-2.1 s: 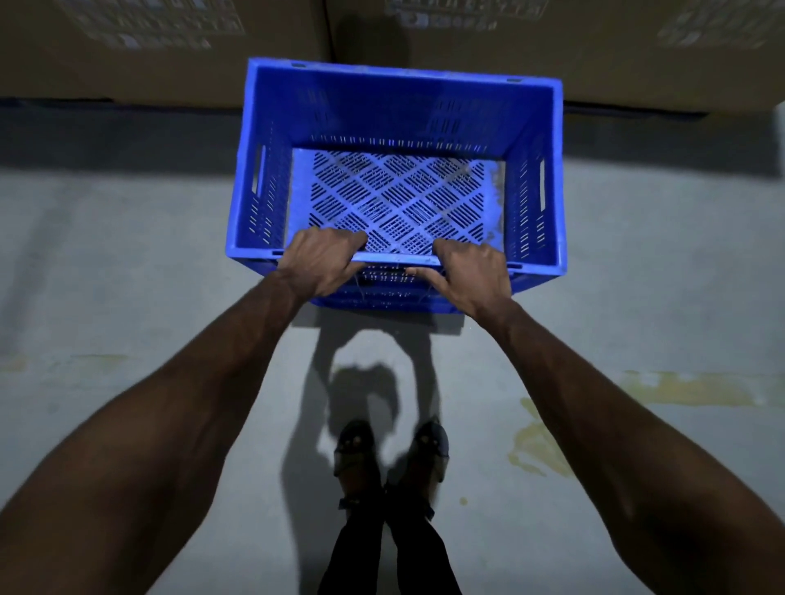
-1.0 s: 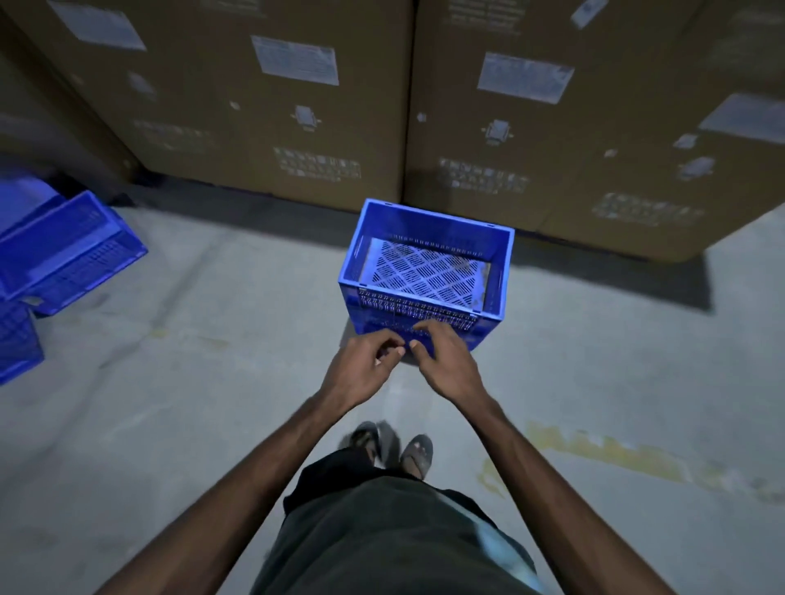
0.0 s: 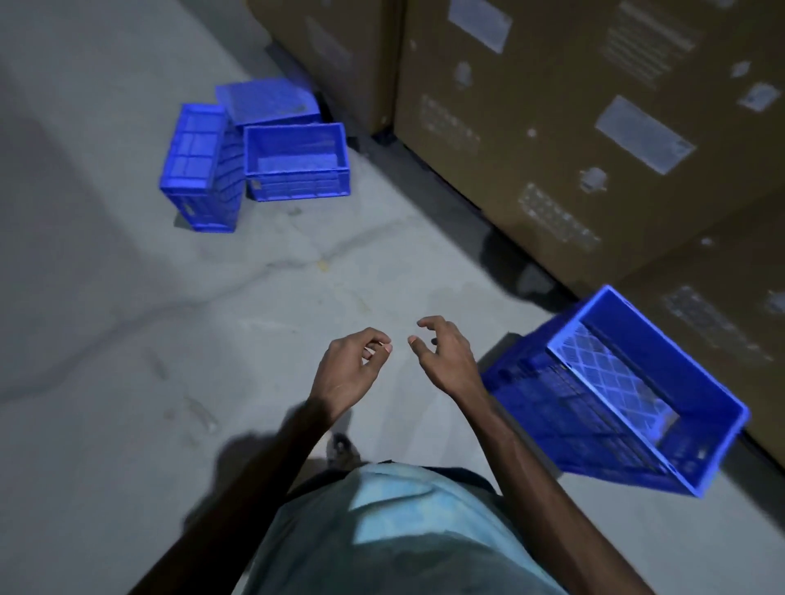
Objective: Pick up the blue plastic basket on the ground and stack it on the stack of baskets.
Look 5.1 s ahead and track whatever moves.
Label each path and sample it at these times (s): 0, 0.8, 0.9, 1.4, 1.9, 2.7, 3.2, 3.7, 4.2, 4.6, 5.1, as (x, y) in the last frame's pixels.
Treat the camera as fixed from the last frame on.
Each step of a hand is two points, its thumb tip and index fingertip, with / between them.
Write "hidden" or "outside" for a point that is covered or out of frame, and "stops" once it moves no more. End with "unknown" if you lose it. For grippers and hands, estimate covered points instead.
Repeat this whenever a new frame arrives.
left hand: (387, 345)/(390, 347) (83, 159)/(94, 171) (35, 122)/(57, 143) outside outside outside outside outside outside outside/(229, 1) (257, 78)/(263, 81)
right hand: (412, 336)/(418, 324) (122, 170)/(129, 165) (80, 141)/(88, 138) outside outside outside outside outside outside outside/(189, 2) (229, 79)/(221, 90)

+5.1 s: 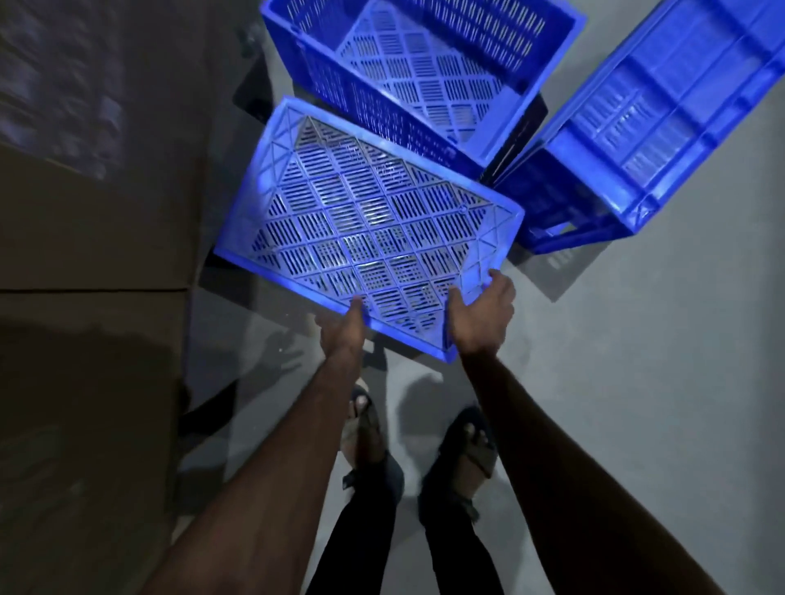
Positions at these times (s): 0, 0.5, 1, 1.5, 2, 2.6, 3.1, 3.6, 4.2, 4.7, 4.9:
blue plastic basket: (370, 224) (372, 223) (448, 289) (491, 321) (490, 322) (511, 353) (496, 385) (501, 385) (496, 394) (490, 381) (480, 378)
left hand: (358, 296)/(334, 318) (373, 297)/(337, 310) (465, 374)/(440, 377) (479, 404)/(478, 416) (421, 277)/(384, 283) (341, 327)/(385, 332) (325, 397)/(352, 377) (293, 392)/(328, 375) (371, 342)/(400, 355) (340, 420)/(378, 413) (349, 431)/(374, 425)
right hand: (453, 289)/(491, 277) (448, 297)/(489, 292) (534, 356)/(567, 346) (601, 372)/(619, 375) (637, 334)/(599, 342) (717, 365)/(693, 394) (672, 436)/(640, 426) (754, 426)/(693, 412) (743, 393)/(679, 385) (669, 447)/(631, 448) (633, 460)/(598, 449)

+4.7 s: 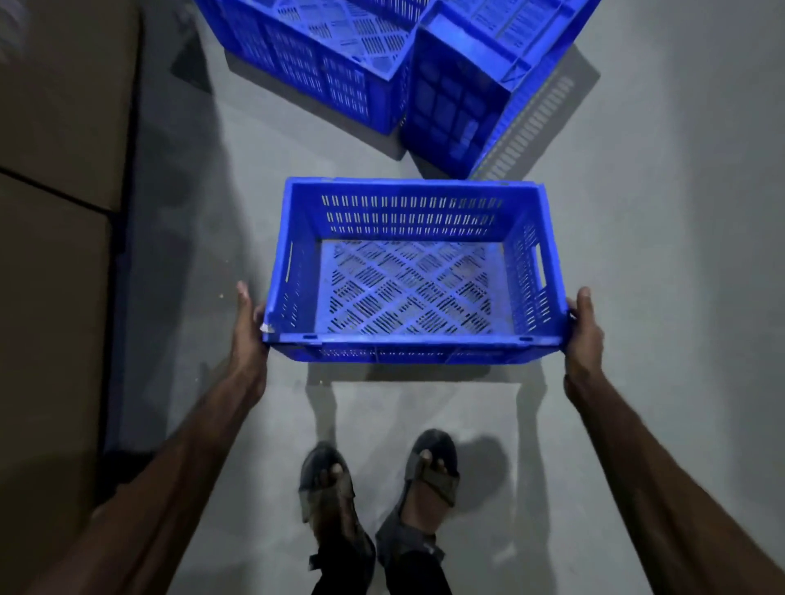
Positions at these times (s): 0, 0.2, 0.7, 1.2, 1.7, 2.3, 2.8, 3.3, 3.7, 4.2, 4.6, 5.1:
blue plastic basket: (415, 275) (412, 287) (408, 320) (407, 318) (407, 315) (409, 325) (380, 429) hidden hidden hidden hidden hidden
left hand: (242, 284)/(294, 299) (266, 319)/(302, 330) (248, 334)/(280, 357) (291, 271)/(286, 279) (287, 272)/(280, 254) (263, 285)/(245, 259) outside unknown
right hand: (580, 291)/(551, 307) (558, 325)/(531, 334) (562, 348)/(548, 356) (539, 277)/(532, 286) (543, 285)/(538, 273) (557, 280)/(561, 260) outside unknown

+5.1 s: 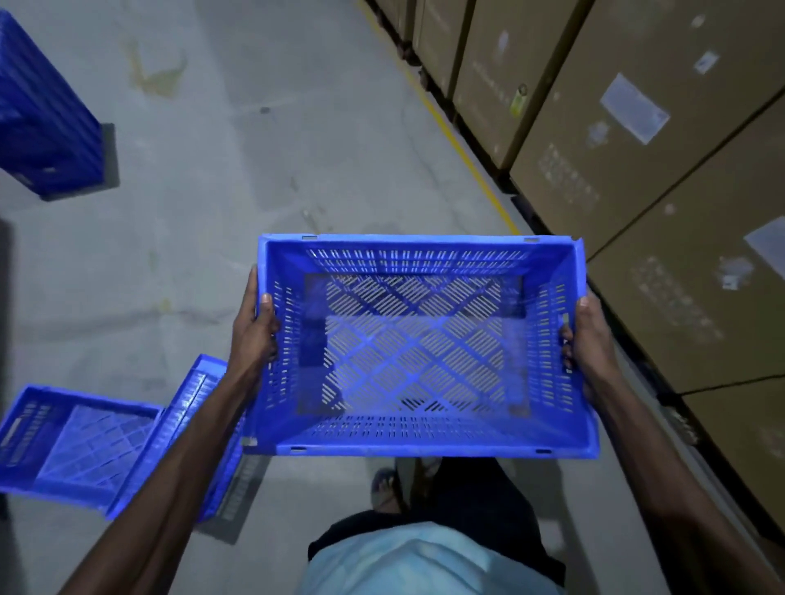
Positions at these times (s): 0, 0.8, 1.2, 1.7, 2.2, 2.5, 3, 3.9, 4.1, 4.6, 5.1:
blue plastic basket: (420, 346) (336, 108) (258, 46) outside outside outside outside outside stops
left hand: (269, 292)/(259, 264) (217, 52)/(203, 30) outside outside outside outside outside outside outside outside outside
right hand: (583, 298)/(570, 286) (416, 18)/(408, 23) outside outside outside outside outside outside outside outside outside

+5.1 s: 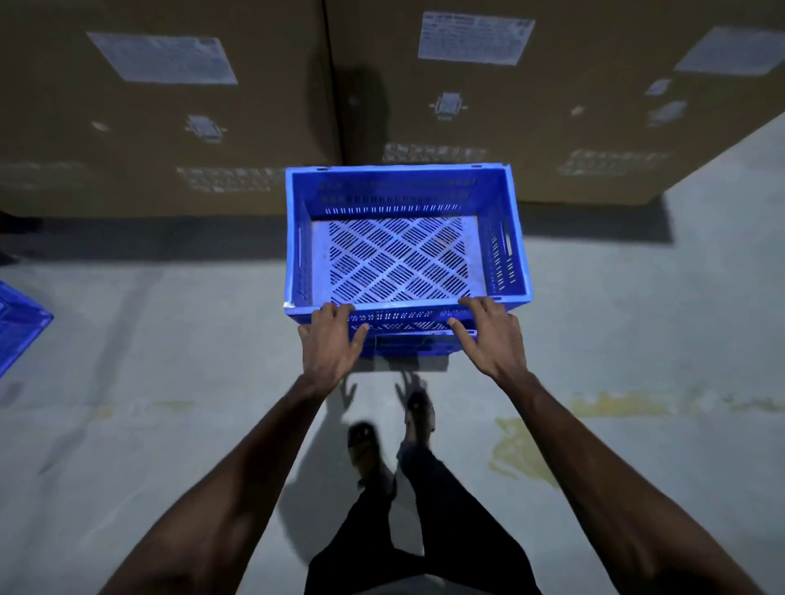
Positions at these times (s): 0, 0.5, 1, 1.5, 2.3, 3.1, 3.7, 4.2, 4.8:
left hand: (365, 325)/(349, 311) (409, 314)/(393, 298) (409, 328)/(373, 322) (412, 324)/(370, 320) (415, 323)/(371, 320) (430, 363)/(430, 312) (339, 463)/(322, 424) outside/(70, 592) outside
right hand: (455, 321)/(463, 304) (440, 314)/(453, 293) (435, 326)/(460, 313) (433, 329)/(463, 320) (436, 327)/(473, 319) (438, 336)/(452, 313) (368, 430)/(366, 410) (92, 565)/(108, 530) outside

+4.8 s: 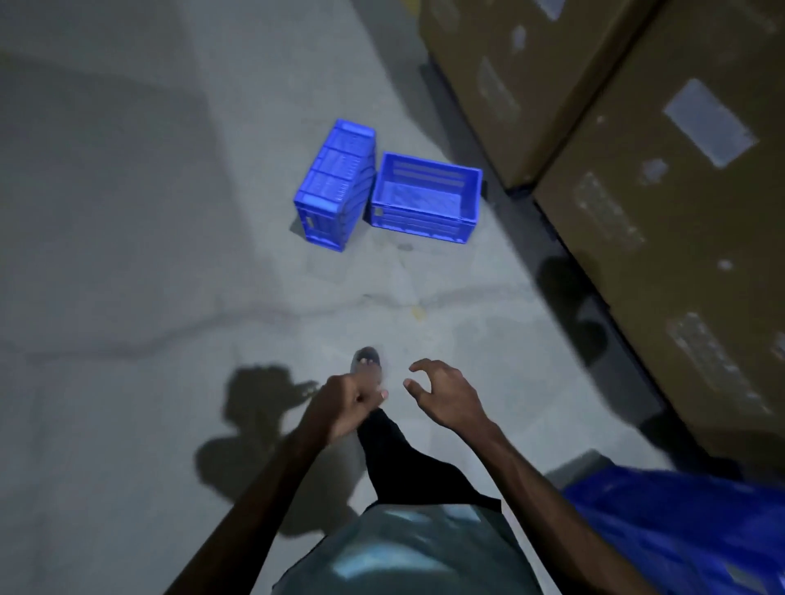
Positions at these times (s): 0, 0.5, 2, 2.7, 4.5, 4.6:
left hand: (385, 395)/(380, 391) (225, 215)/(230, 215) outside outside (347, 109)/(353, 116) (347, 109)/(352, 118)
right hand: (408, 379)/(413, 368) (255, 195)/(262, 192) outside outside unknown

